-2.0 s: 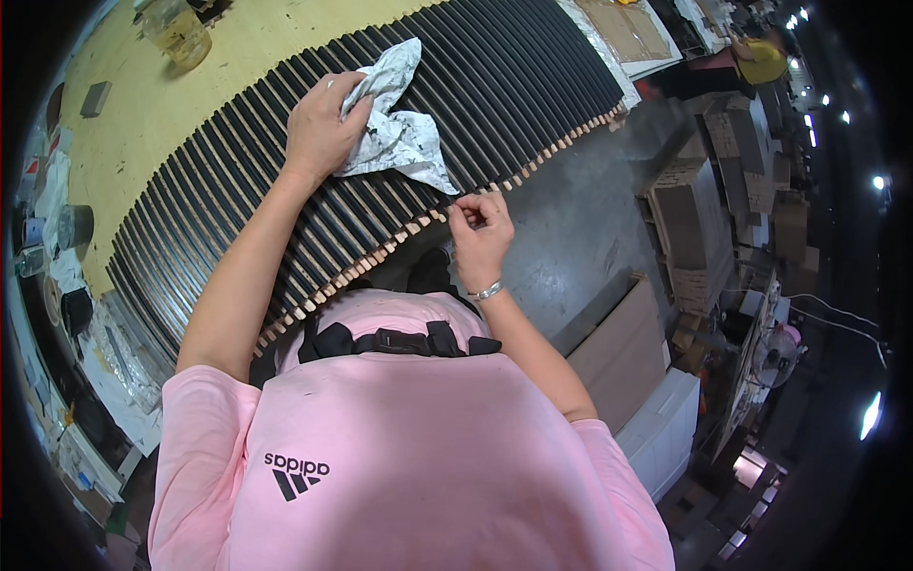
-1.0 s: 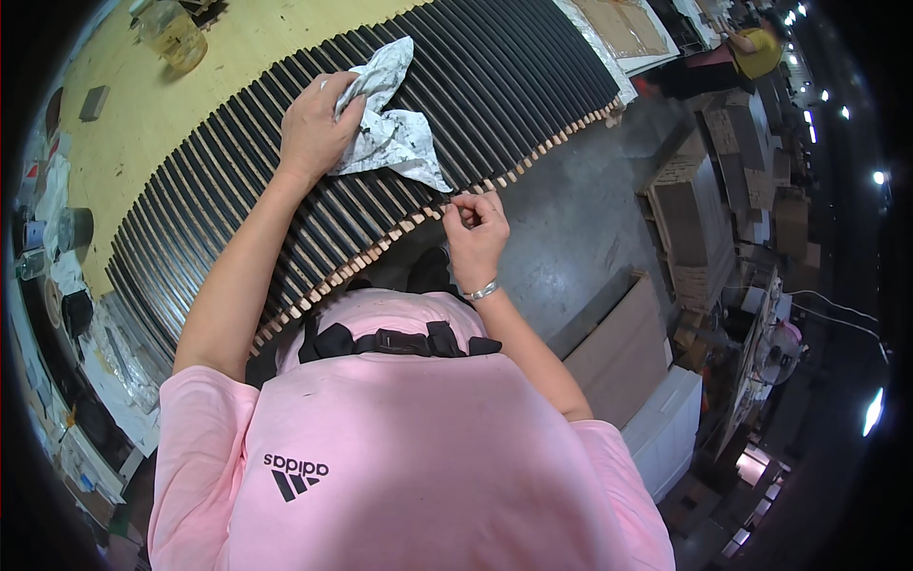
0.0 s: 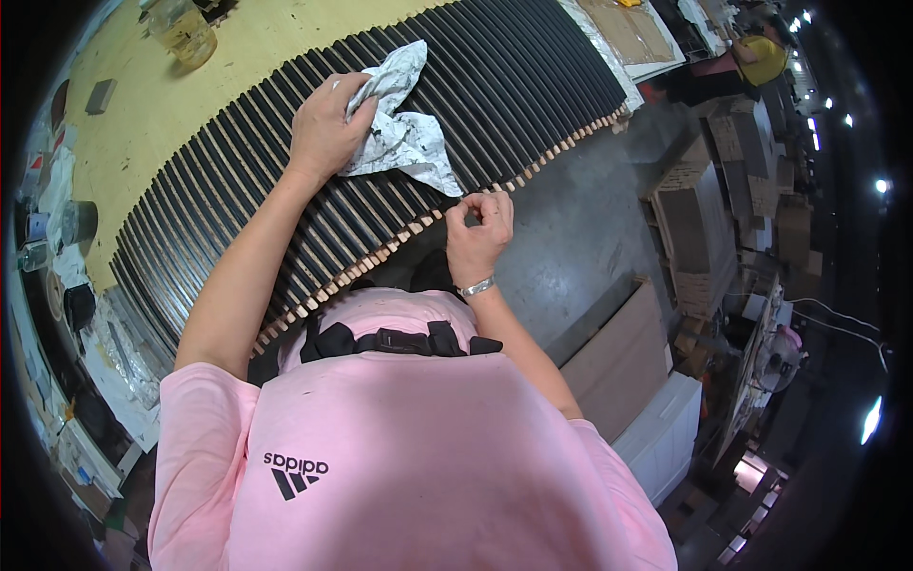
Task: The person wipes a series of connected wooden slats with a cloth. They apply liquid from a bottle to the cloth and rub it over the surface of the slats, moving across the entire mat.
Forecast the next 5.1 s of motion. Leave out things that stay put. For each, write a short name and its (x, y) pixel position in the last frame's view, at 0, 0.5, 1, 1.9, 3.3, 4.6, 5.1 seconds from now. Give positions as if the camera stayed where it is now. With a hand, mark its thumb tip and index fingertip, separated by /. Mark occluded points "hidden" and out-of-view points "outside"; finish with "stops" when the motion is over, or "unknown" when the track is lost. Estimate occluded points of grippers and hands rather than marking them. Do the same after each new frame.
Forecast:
stained white cloth: (397, 127) (396, 128) (399, 129) (400, 130) (417, 138) stops
left hand: (372, 99)/(367, 80) (374, 100)/(369, 84) (375, 101)/(370, 83) (380, 108)/(381, 91) (401, 116)/(406, 92) stops
right hand: (462, 206)/(466, 208) (459, 206)/(461, 206) (462, 213)/(465, 216) (462, 215)/(462, 214) (463, 226)/(466, 226) (469, 224)/(475, 233) (469, 219)/(476, 228)

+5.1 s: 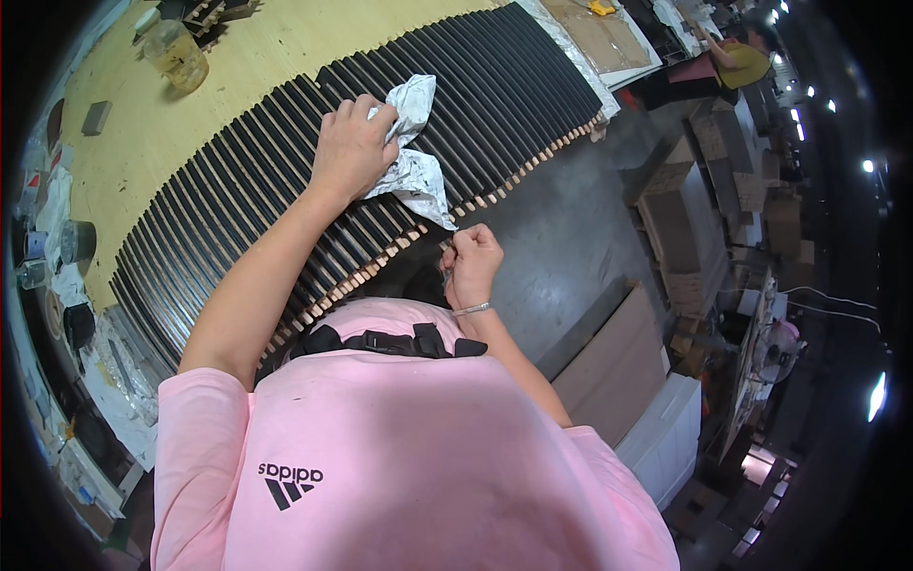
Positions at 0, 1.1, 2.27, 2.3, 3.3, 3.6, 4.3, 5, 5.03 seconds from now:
stained white cloth: (405, 157) (401, 157) (405, 155) (404, 155) (394, 159) (320, 124) (403, 185) (355, 52) (406, 77)
left hand: (389, 139)/(388, 117) (389, 138)/(388, 117) (389, 140)/(388, 117) (388, 140)/(387, 118) (373, 140)/(377, 118) (296, 107)/(291, 91) (377, 196)/(393, 179) (359, 96)/(380, 77) (393, 116)/(417, 99)
right hand: (454, 232)/(461, 241) (451, 239)/(454, 247) (473, 237)/(473, 243) (472, 237)/(472, 243) (439, 241)/(441, 242) (425, 228)/(434, 230) (439, 234)/(449, 233) (424, 244)/(399, 222) (424, 243)/(400, 221)

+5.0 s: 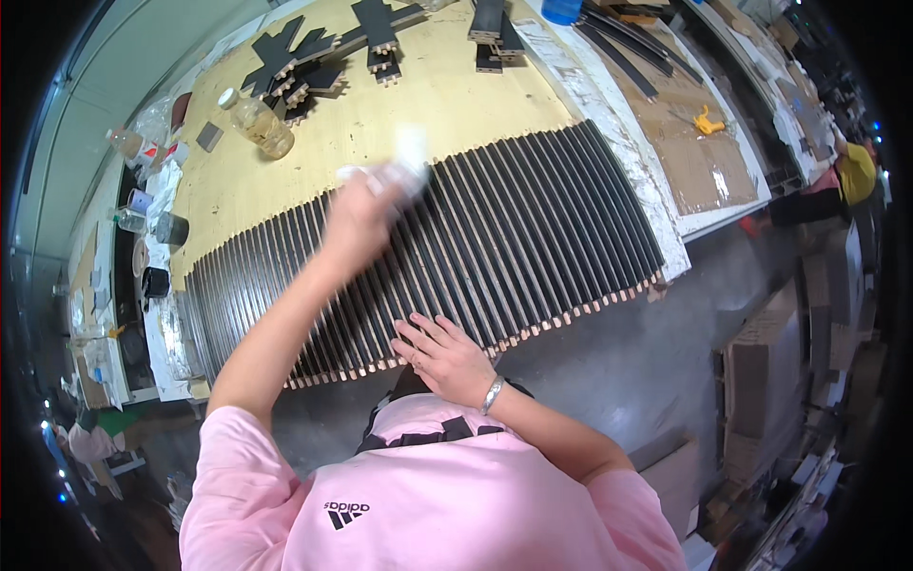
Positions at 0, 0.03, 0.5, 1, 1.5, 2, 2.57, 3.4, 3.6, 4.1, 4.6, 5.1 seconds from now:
stained white cloth: (392, 171) (440, 204) (462, 287) (337, 290) (232, 313) (272, 311) stops
row of black wooden slats: (421, 257) (421, 257) (421, 257) (421, 257) (421, 257) (410, 239) (425, 233) (446, 238) (444, 239) (412, 262) (414, 249) (410, 261)
white wrapped rectangular block: (181, 333) (181, 333) (181, 333) (181, 333) (181, 333) (181, 333) (181, 333) (195, 331) (199, 333) (202, 335) (196, 323) (193, 326)
left hand: (386, 220)/(407, 204) (412, 246)/(438, 234) (401, 294)/(427, 285) (329, 315)/(334, 297) (231, 317)/(228, 300) (210, 357)/(198, 352) (234, 348)/(227, 342) (179, 337)/(177, 344) (184, 338)/(181, 344) (197, 334)/(192, 341) (182, 327)/(186, 331) (183, 333)/(183, 341)
right hand: (415, 368)/(394, 344) (416, 367)/(395, 343) (418, 375)/(397, 349) (425, 363)/(402, 341) (432, 355)/(407, 333) (438, 351)/(425, 328) (455, 325)/(449, 305) (451, 324)/(446, 308) (449, 324)/(444, 307) (431, 324)/(430, 309) (630, 195)/(648, 186) (617, 161)/(635, 159)

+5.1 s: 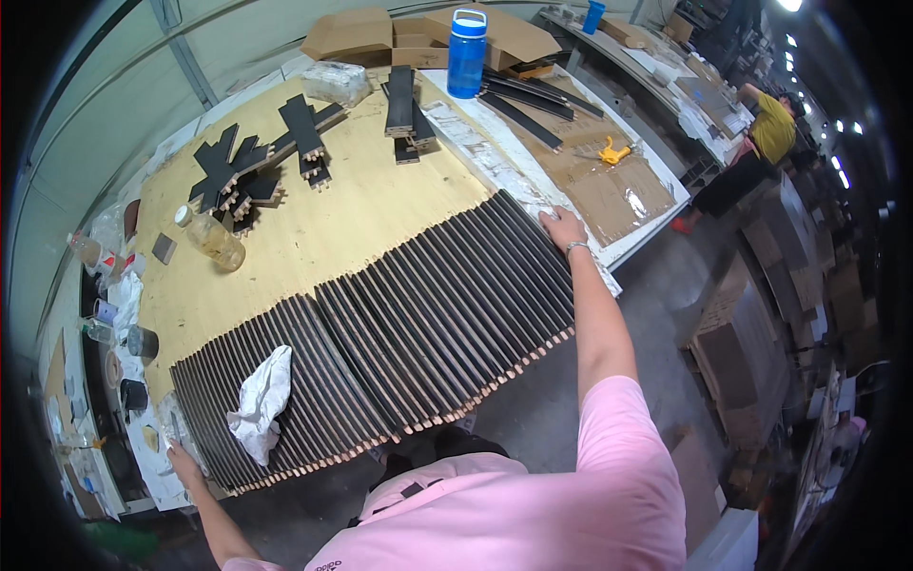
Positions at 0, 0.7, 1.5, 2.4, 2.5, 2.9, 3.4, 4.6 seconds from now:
row of black wooden slats: (371, 347) (369, 363) (364, 364) (357, 365) (353, 368) (351, 369) (346, 370) (360, 357)
long white wrapped bar: (516, 186) (488, 185) (492, 191) (511, 208) stops
left hand: (170, 440)/(171, 448) (174, 440)/(175, 449) (174, 437)/(173, 444) (164, 406)/(163, 405) stops
right hand: (538, 216)/(554, 208) (522, 230)/(542, 219) (540, 234)/(555, 222) (486, 396)/(503, 378) (484, 394)/(504, 376) (473, 398)/(496, 384) (456, 404)/(486, 395) (561, 347)/(572, 328)

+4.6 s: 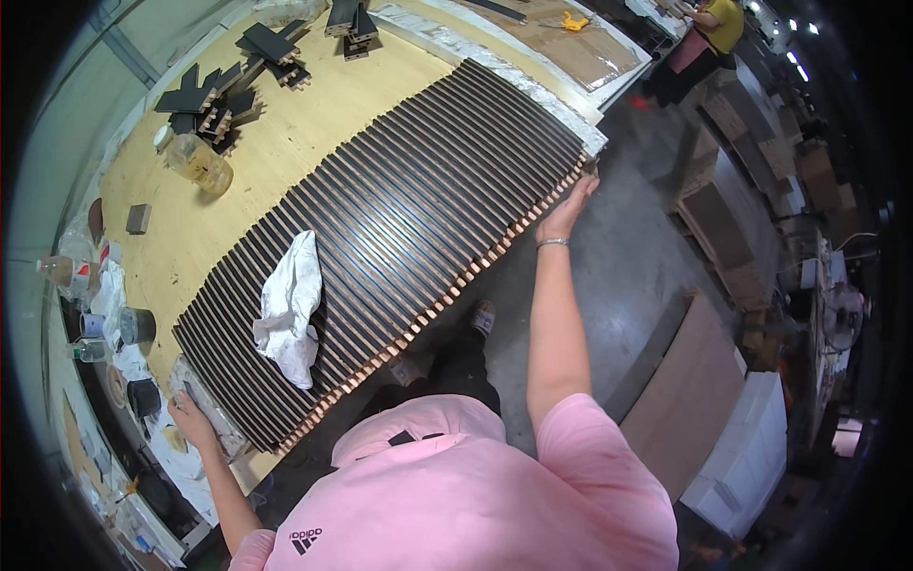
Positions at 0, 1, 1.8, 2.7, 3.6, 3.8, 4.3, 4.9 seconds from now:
stained white cloth: (290, 310) (290, 310) (290, 310) (290, 310) (305, 287) (251, 249) (310, 224) (370, 288)
row of black wooden slats: (382, 240) (378, 237) (380, 242) (378, 247) (363, 243) stops
right hand: (587, 176)/(587, 165) (574, 162)/(583, 161) (551, 186)/(561, 186) (535, 224)/(539, 215) (374, 383)/(355, 355) (378, 398)/(354, 374) (380, 396)/(350, 376) (385, 281)/(377, 259)

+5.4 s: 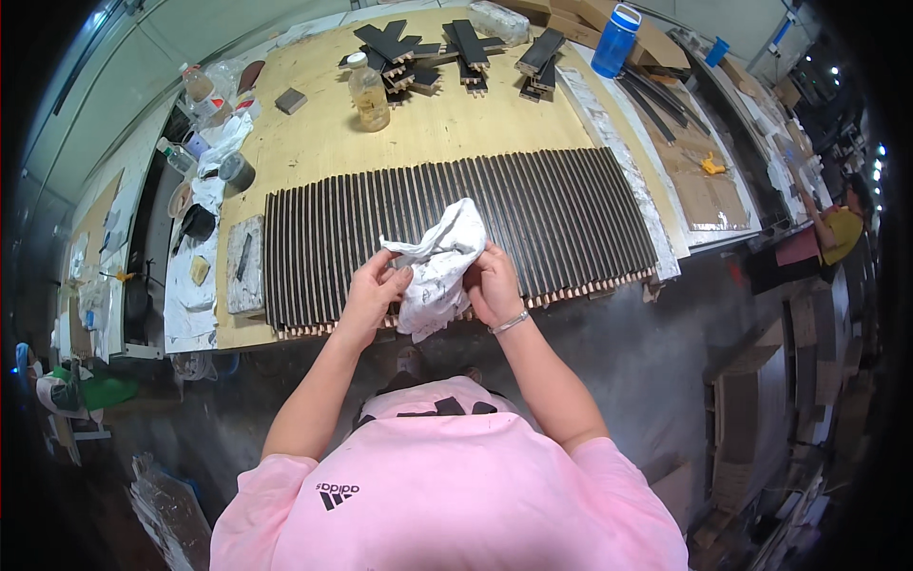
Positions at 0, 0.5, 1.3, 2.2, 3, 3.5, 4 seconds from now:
stained white cloth: (437, 267) (444, 269) (431, 232) (443, 293) (397, 236) (380, 234) (376, 197)
clear bottle of yellowish liquid: (368, 94) (368, 94) (368, 94) (368, 94) (368, 94) (371, 91) (397, 158)
left hand: (411, 271)/(412, 258) (407, 254)/(411, 250) (320, 161)/(318, 163) (377, 275)/(375, 262) (376, 232)/(387, 225) (359, 231)/(361, 209) (360, 183)/(362, 163)
right hand: (464, 250)/(454, 235) (486, 243)/(469, 232) (540, 166)/(539, 156) (435, 292)/(437, 261) (387, 150)/(384, 155) (369, 107)/(391, 83) (430, 188)/(420, 143)

